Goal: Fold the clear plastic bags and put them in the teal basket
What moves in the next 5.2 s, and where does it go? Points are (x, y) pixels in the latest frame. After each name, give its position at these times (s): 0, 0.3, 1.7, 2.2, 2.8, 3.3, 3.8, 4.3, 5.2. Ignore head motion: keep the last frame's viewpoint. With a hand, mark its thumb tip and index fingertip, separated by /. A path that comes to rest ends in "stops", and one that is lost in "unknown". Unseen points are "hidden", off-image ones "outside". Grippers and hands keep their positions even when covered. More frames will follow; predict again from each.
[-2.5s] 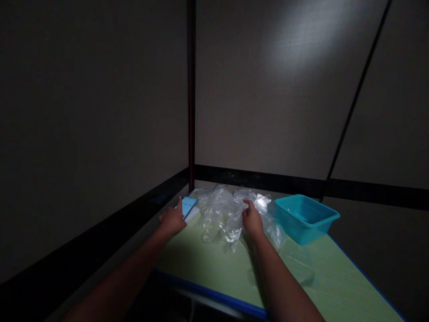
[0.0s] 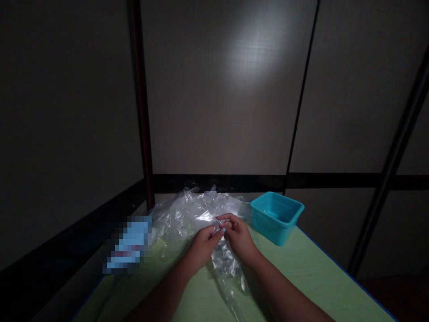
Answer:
clear plastic bag: (226, 255) (219, 238) (217, 247) (208, 233) (219, 247) (215, 264) (215, 245) (217, 245) (219, 240)
left hand: (224, 230)/(224, 237) (206, 216)/(210, 226) (203, 218)/(202, 218) (196, 212)/(195, 214) (210, 219)/(211, 222) (213, 222)/(211, 234) (199, 213)/(203, 212) (203, 216)/(212, 210) (202, 215)/(212, 210)
right hand: (221, 225)/(218, 220) (231, 218)/(229, 212) (225, 223)/(224, 226) (225, 227)/(228, 238) (225, 225)/(228, 230) (224, 233)/(227, 231) (229, 221)/(230, 216) (223, 225)/(224, 230) (240, 209)/(237, 204)

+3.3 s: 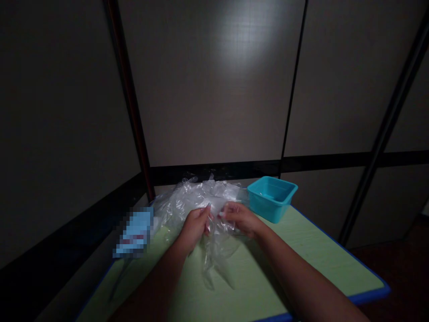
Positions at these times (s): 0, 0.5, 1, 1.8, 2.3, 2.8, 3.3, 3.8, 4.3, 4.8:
clear plastic bag: (217, 241) (216, 226) (217, 226) (219, 221) (214, 211) (222, 250) (217, 272) (222, 257) (226, 258) (224, 254)
left hand: (212, 206)/(211, 217) (198, 199)/(203, 198) (202, 201)/(211, 196) (201, 200)/(211, 195) (192, 197)/(202, 189) (207, 211)/(222, 212) (211, 241)/(216, 239) (219, 224)/(220, 215) (233, 283)/(238, 236) (228, 281)/(235, 237)
right hand: (223, 214)/(226, 213) (227, 204)/(228, 200) (222, 208)/(223, 212) (238, 193)/(234, 189) (244, 189)/(241, 191) (227, 213)/(230, 218) (228, 231)/(229, 229) (228, 213)/(236, 222) (241, 194)/(240, 194) (271, 188)/(275, 189)

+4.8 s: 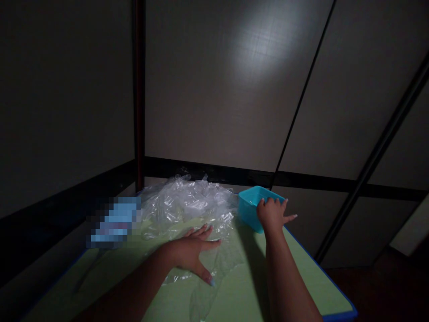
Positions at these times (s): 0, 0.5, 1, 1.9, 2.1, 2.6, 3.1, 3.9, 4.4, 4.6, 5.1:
clear plastic bag: (209, 258) (209, 258) (209, 258) (209, 258) (209, 258) (209, 258) (209, 258) (204, 261) (201, 261) (197, 266) (193, 264)
small clear plastic piece: hidden hidden hidden hidden hidden (251, 181) (217, 209) (220, 213) hidden hidden hidden
right hand: (263, 199)/(265, 200) (247, 202)/(245, 198) (249, 198)/(248, 199) (247, 203)/(248, 201) (247, 203)/(249, 201) (247, 195)/(251, 187) (222, 212)/(218, 207) (222, 212)/(224, 217) (215, 219)/(213, 220) (216, 216)/(215, 215) (214, 220)/(207, 218)

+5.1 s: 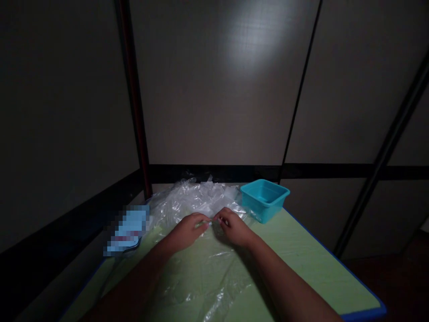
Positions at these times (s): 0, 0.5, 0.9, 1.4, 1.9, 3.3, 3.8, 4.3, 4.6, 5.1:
clear plastic bag: (204, 267) (211, 266) (206, 272) (205, 266) (213, 265) (215, 279) (205, 272) (211, 277) (212, 280) (210, 284)
left hand: (208, 224)/(212, 222) (223, 291)/(224, 241) (213, 247)/(213, 225) (205, 244)/(202, 224) (218, 263)/(212, 233) (251, 268)/(239, 240) (192, 254)/(189, 236) (249, 304)/(234, 263) outside/(216, 278) outside/(211, 314)
right hand: (221, 221)/(215, 220) (219, 226)/(217, 210) (218, 250)/(216, 215) (227, 280)/(212, 224) (216, 230)/(213, 214) (231, 266)/(226, 238) (229, 257)/(227, 236) (234, 251)/(231, 233) (236, 250)/(234, 232) (247, 302)/(241, 257)

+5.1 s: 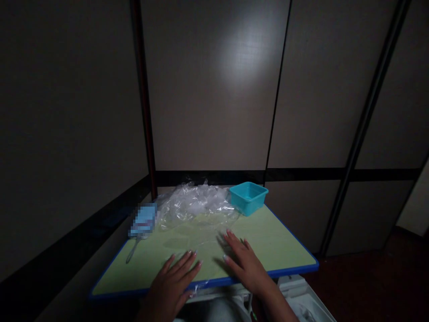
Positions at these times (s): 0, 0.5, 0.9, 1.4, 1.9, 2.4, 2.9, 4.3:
clear plastic bag: (203, 250) (208, 245) (207, 244) (203, 245) (205, 243) (199, 242) (196, 239) (199, 243)
left hand: (188, 288)/(203, 267) (200, 249)/(206, 247) (195, 244)/(200, 226) (199, 270)/(208, 249) (199, 269)/(206, 252) (194, 220)/(198, 212) (194, 223)/(198, 217) (194, 225)/(194, 228)
right hand: (226, 258)/(225, 234) (225, 286)/(224, 247) (225, 280)/(226, 246) (216, 284)/(208, 256) (216, 279)/(218, 254) (218, 259)/(220, 236) (209, 235)/(205, 226) (212, 236)/(210, 229)

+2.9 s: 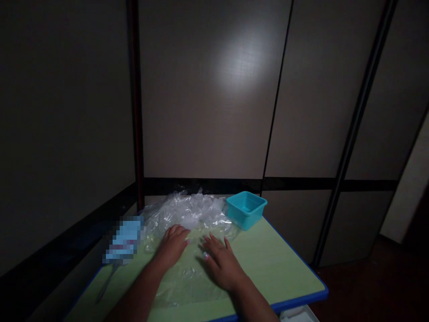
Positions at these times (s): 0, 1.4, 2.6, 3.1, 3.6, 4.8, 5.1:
clear plastic bag: (188, 264) (193, 269) (194, 266) (191, 268) (185, 271) (184, 272) (176, 270)
left hand: (186, 241)/(191, 233) (187, 247)/(187, 251) (217, 255)/(211, 239) (193, 270)/(185, 249) (181, 267)/(182, 245) (174, 281)/(176, 257) (149, 287)/(152, 264)
right hand: (205, 260)/(200, 246) (208, 260)/(205, 250) (210, 256)/(205, 241) (206, 258)/(204, 245) (192, 271)/(194, 248) (198, 273)/(201, 251) unknown

